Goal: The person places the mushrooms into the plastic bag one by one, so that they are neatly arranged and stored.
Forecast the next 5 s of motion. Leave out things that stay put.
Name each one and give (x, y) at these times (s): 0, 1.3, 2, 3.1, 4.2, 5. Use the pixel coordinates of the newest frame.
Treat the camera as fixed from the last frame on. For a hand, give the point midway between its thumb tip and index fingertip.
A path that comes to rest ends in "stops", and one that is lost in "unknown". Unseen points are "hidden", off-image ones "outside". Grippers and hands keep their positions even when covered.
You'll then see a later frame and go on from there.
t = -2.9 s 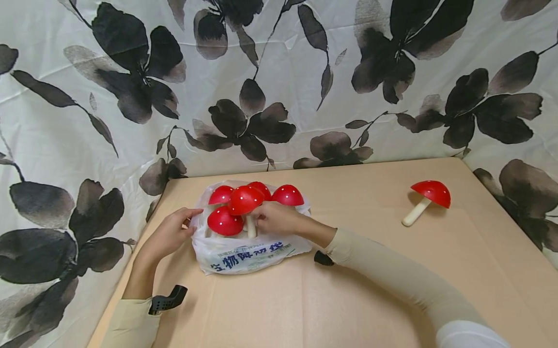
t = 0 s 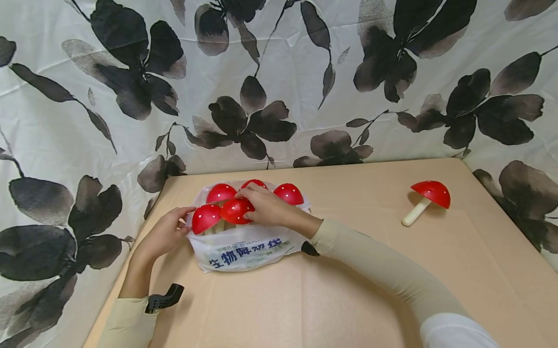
red-capped toy mushroom: (427, 198) (427, 198) (427, 198) (435, 198) (432, 193) (415, 187)
right hand: (237, 209) (265, 203) (325, 195) (400, 201) (413, 212) (407, 203)

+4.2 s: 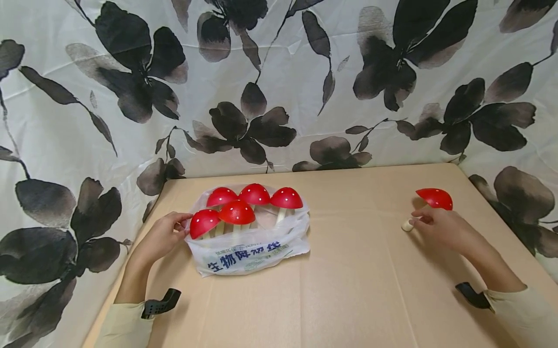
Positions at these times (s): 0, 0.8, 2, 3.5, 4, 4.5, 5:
red-capped toy mushroom: (431, 203) (414, 196) (344, 177) (262, 190) (259, 200) stops
right hand: (411, 221) (405, 212) (347, 190) (264, 204) (261, 221) (267, 232) (261, 194)

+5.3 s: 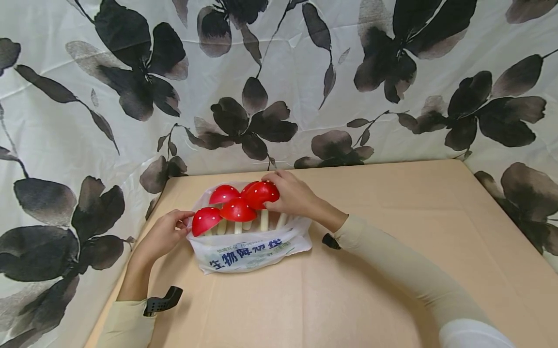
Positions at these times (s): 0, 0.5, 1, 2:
red-capped toy mushroom: (262, 199) (270, 213) (270, 218) (269, 220)
right hand: (262, 193) (269, 209) (271, 214) (272, 215)

